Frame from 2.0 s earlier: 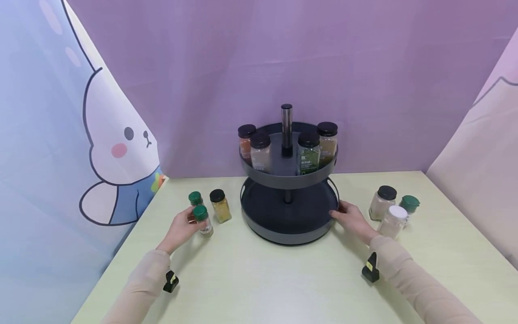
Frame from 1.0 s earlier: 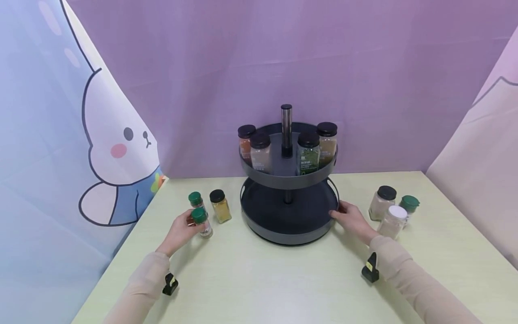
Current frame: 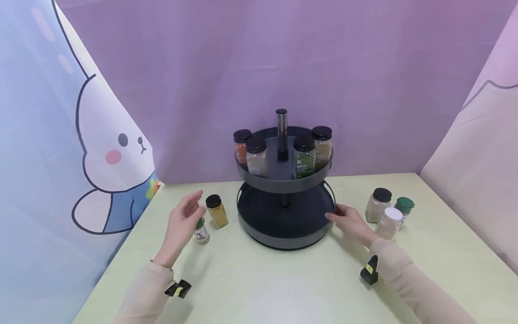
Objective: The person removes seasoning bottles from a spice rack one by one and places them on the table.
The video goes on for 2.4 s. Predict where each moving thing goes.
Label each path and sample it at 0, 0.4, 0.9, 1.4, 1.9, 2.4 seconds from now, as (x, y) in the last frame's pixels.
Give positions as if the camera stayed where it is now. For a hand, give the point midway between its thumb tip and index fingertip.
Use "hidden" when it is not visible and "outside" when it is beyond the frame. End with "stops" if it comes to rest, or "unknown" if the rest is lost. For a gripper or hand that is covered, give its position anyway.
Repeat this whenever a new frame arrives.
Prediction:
left hand: (202, 198) (224, 171) (237, 154) stops
right hand: (330, 208) (335, 204) (333, 202) (332, 189) (335, 148) (318, 144)

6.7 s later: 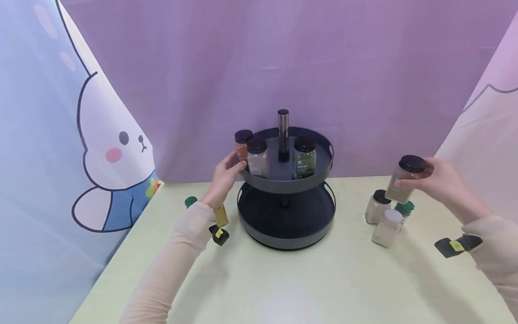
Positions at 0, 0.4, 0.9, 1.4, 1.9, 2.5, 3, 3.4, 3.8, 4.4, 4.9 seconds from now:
black-lidded jar of brown spice: (405, 179) (413, 191) (424, 199) (427, 207) (424, 217) (418, 227) (416, 230) stops
right hand: (399, 174) (409, 186) (418, 194) (421, 206) (421, 215) (418, 226) stops

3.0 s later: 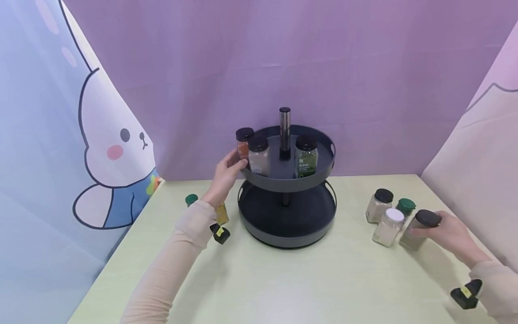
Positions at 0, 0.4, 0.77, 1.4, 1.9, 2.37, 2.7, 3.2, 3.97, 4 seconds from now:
right hand: (419, 228) (417, 228) (417, 228) (417, 227) (417, 227) (414, 224) (416, 210) (393, 175) (338, 155) (336, 155)

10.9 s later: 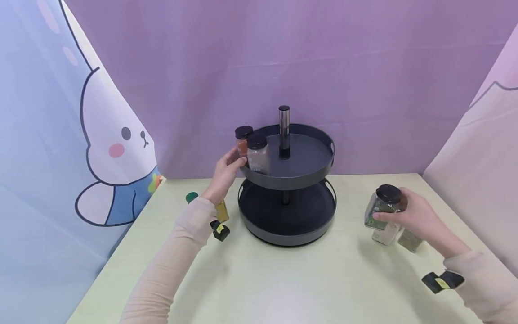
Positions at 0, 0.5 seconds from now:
black-lidded jar with green label: (382, 208) (389, 221)
right hand: (378, 206) (386, 219)

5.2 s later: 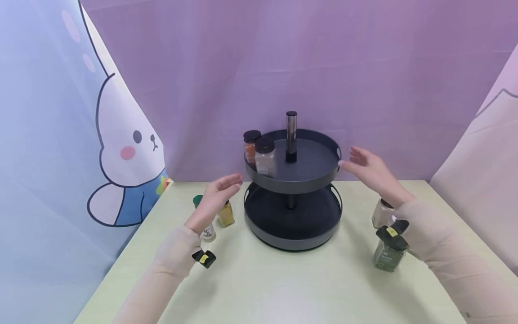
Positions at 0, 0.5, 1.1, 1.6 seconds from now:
left hand: (238, 179) (237, 187) (236, 172) (239, 146)
right hand: (345, 153) (334, 151) (335, 153) unknown

